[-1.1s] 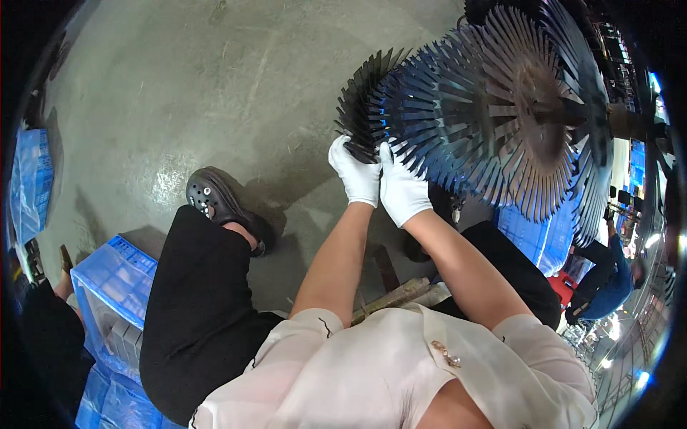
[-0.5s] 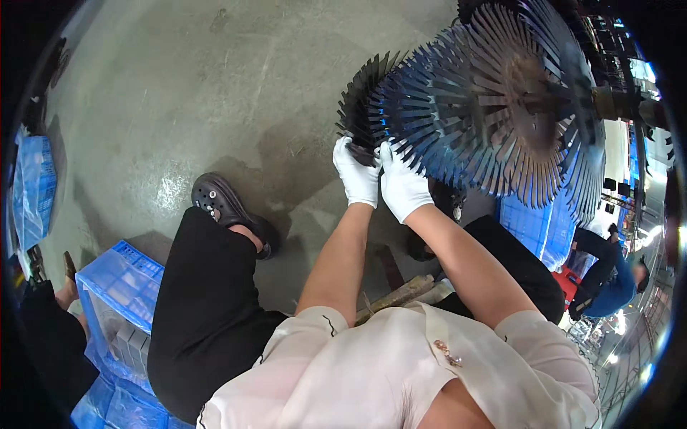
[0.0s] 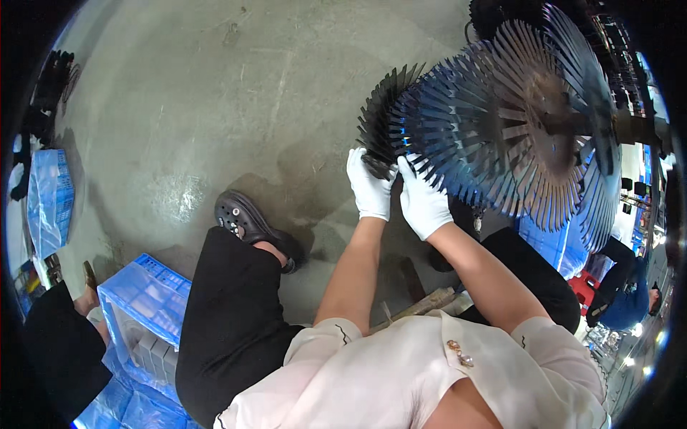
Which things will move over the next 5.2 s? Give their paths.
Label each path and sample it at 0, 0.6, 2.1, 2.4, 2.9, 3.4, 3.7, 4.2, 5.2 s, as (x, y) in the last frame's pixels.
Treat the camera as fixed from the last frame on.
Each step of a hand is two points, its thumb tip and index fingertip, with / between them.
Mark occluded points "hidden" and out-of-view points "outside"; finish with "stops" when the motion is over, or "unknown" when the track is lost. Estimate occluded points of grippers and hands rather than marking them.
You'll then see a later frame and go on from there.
stack of flat black plates: (377, 165) (380, 158) (369, 145) (373, 141) (365, 138) (374, 132) (371, 132) (377, 122) (376, 124)
left hand: (392, 166)/(362, 151) (395, 165)/(367, 144) (387, 153)/(358, 130) (388, 151)/(363, 124) (382, 146)/(355, 124) (387, 145)/(362, 114) (386, 144)/(359, 115) (387, 138)/(369, 104) (389, 140)/(374, 104)
right hand: (407, 188)/(406, 156) (409, 188)/(405, 156) (395, 175)/(401, 142) (398, 173)/(398, 143) (396, 168)/(401, 134) (399, 166)/(399, 134) (395, 162)/(394, 130) (393, 158)/(396, 128) (393, 152)/(399, 120)

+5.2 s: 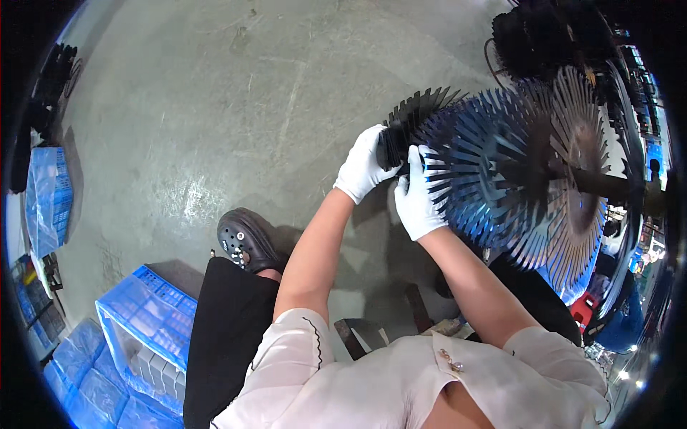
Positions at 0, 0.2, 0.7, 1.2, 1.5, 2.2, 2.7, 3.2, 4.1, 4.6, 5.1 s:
stack of flat black plates: (392, 148) (393, 139) (395, 135) (340, 124) (326, 149) (501, 427) outside (527, 421) (539, 404) (524, 416) (552, 381)
left hand: (405, 167)/(390, 126) (403, 158)/(386, 119) (405, 154)/(392, 118) (362, 126)/(342, 116) (299, 135)/(312, 130) outside/(532, 405) outside/(541, 392) (552, 427)/(538, 367) outside/(570, 376) outside/(551, 388) (565, 380)/(555, 358)
right hand: (408, 179)/(417, 146) (407, 179)/(416, 147) (412, 182)/(414, 148) (407, 183)/(418, 148) (384, 234)/(385, 210) (598, 381)/(608, 334) (539, 418)/(512, 404) (542, 423)/(527, 403) (573, 378)/(553, 364) (520, 412)/(548, 385) (533, 380)/(552, 363)

